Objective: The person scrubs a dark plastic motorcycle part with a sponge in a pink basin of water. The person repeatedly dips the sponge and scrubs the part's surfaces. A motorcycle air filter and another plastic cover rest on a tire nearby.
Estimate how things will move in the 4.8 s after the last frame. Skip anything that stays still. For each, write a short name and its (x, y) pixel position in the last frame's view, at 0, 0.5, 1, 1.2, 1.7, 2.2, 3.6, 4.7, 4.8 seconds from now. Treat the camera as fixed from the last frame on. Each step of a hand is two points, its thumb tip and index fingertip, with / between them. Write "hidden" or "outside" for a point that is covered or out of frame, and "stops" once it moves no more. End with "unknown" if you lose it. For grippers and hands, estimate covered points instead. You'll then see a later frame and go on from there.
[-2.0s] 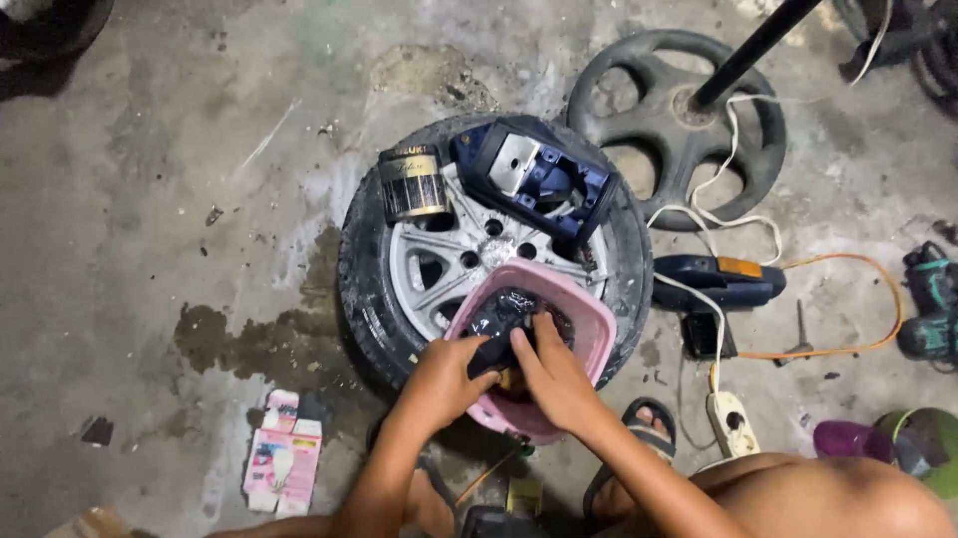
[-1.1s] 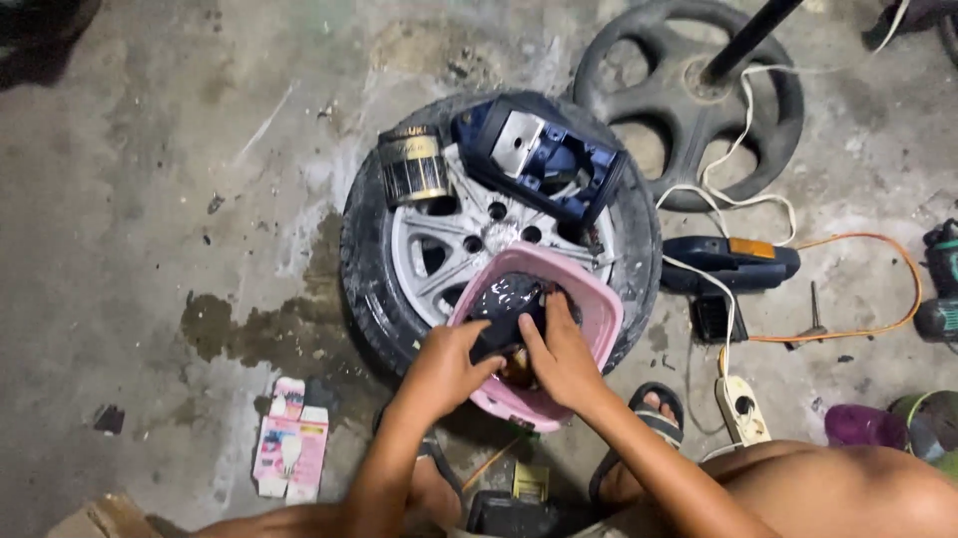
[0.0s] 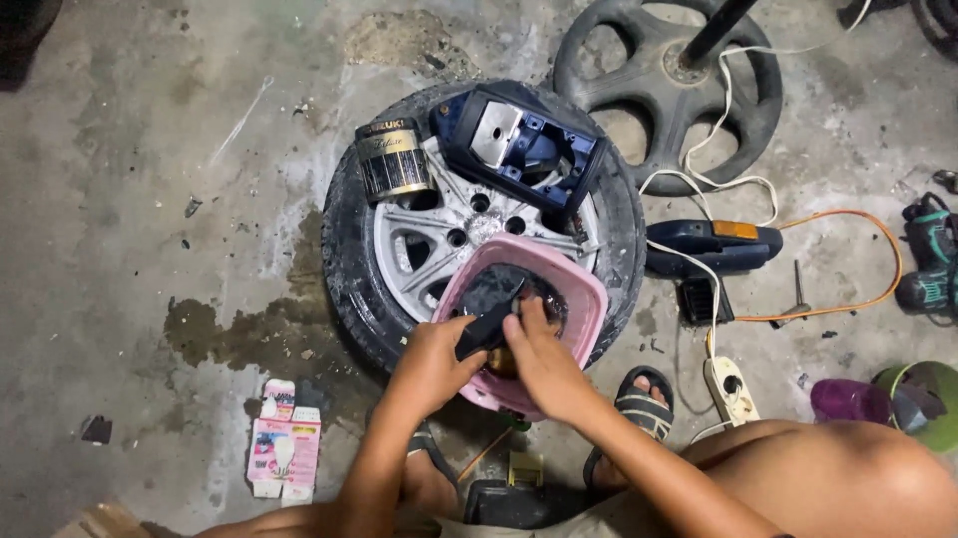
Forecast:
reddish-brown scouring pad: (528, 300) (534, 304) (531, 305) (534, 301) (544, 293) (520, 309) (549, 295) (541, 290) (531, 303)
left hand: (487, 355)/(482, 325) (492, 360)/(493, 331) (488, 360)/(491, 329) (492, 358)/(492, 329) (488, 353)/(482, 328) (487, 353)/(482, 326) (490, 369)/(496, 349) (490, 361)/(489, 338) (486, 363)/(492, 342)
right hand: (504, 315)/(521, 306) (501, 323)/(523, 311) (486, 333)/(516, 315) (497, 339)/(529, 310) (504, 306)/(537, 295) (479, 360)/(506, 318) (518, 306)/(542, 294) (509, 317)/(535, 292) (497, 334)/(522, 306)

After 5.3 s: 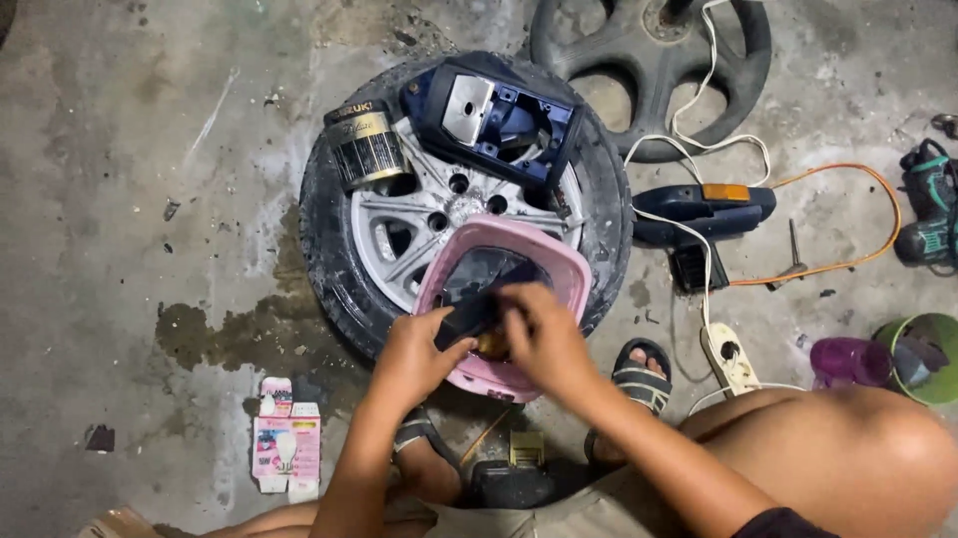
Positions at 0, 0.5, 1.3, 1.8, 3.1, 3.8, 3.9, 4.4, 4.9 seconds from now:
long dark blue plastic cover: (479, 309) (483, 311) (472, 302) (474, 299) (481, 300) (461, 306) (450, 312) (427, 344) (446, 342)
reddish-brown scouring pad: hidden hidden (505, 276) (511, 277) (551, 270) (500, 268) (496, 270) (503, 329) (570, 288)
left hand: (470, 342)/(467, 325) (469, 344)/(468, 318) (465, 338)/(464, 310) (467, 331)/(462, 303) (466, 333)/(463, 306) (459, 335)/(456, 314) (446, 340)/(444, 322) (419, 379)/(402, 381) (409, 391)/(390, 389)
right hand: (512, 318)/(498, 294) (528, 295)/(528, 275) (518, 303)/(502, 274) (522, 302)/(509, 275) (543, 292)/(548, 282) (541, 319)/(504, 284) (535, 314)/(500, 286) (539, 340)/(498, 326) (573, 300)/(572, 302)

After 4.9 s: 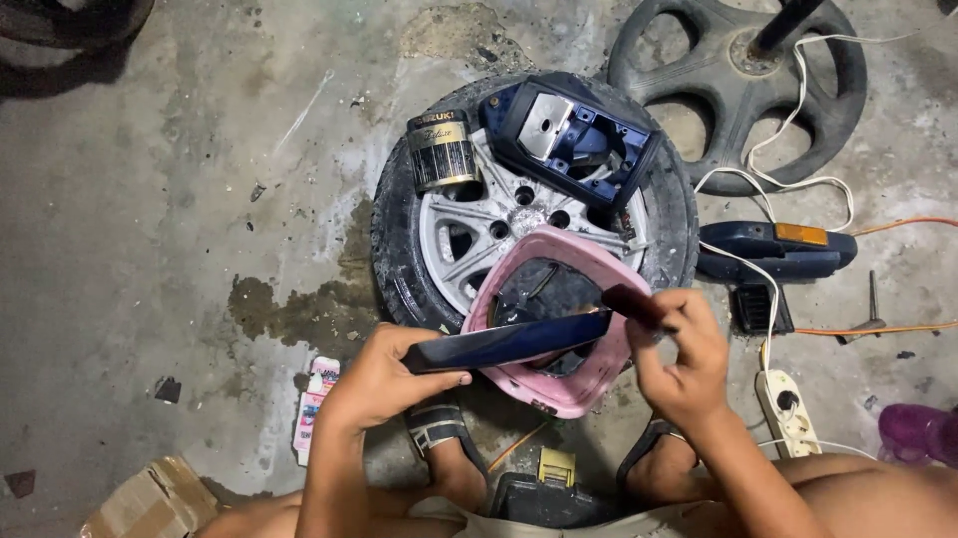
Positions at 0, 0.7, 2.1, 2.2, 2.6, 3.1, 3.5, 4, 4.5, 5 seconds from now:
long dark blue plastic cover: (506, 342) (537, 324) (493, 371) (493, 370) (494, 361) (488, 356) (516, 315) (522, 316) (530, 307) (525, 300)
reddish-brown scouring pad: (633, 306) (594, 288) (631, 310) (630, 310) (635, 304) (637, 308) (590, 275) (542, 286) (553, 272) (551, 281)
left hand: (465, 383)/(448, 378) (514, 364)/(521, 337) (451, 415)/(431, 408) (454, 414)/(434, 408) (457, 410)/(444, 391) (447, 405)/(435, 380) (501, 357)/(490, 321) (516, 337)/(504, 309) (520, 336)/(516, 304) (520, 330)/(514, 292)
right hand: (635, 319)/(633, 321) (593, 303)/(587, 290) (629, 339)/(613, 304) (628, 337)/(618, 306) (629, 326)/(612, 299) (628, 337)/(620, 305) (587, 292)/(574, 279) (563, 318)/(540, 288) (570, 300)/(555, 271) (573, 310)/(556, 282)

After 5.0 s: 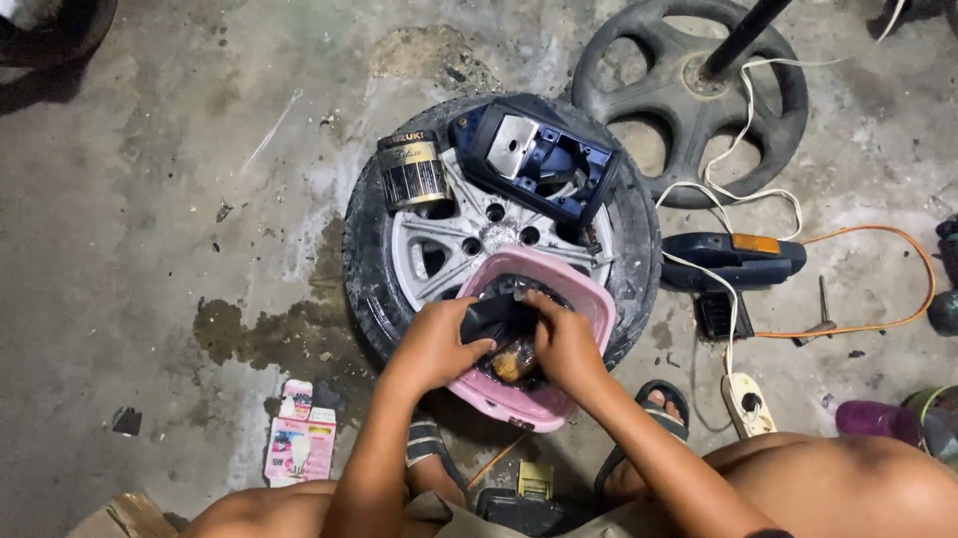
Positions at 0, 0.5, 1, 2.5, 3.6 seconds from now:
right hand: (544, 324)/(527, 297) (546, 317)/(538, 307) (541, 327)/(537, 313) (548, 329)/(540, 313) (531, 340)/(521, 325)

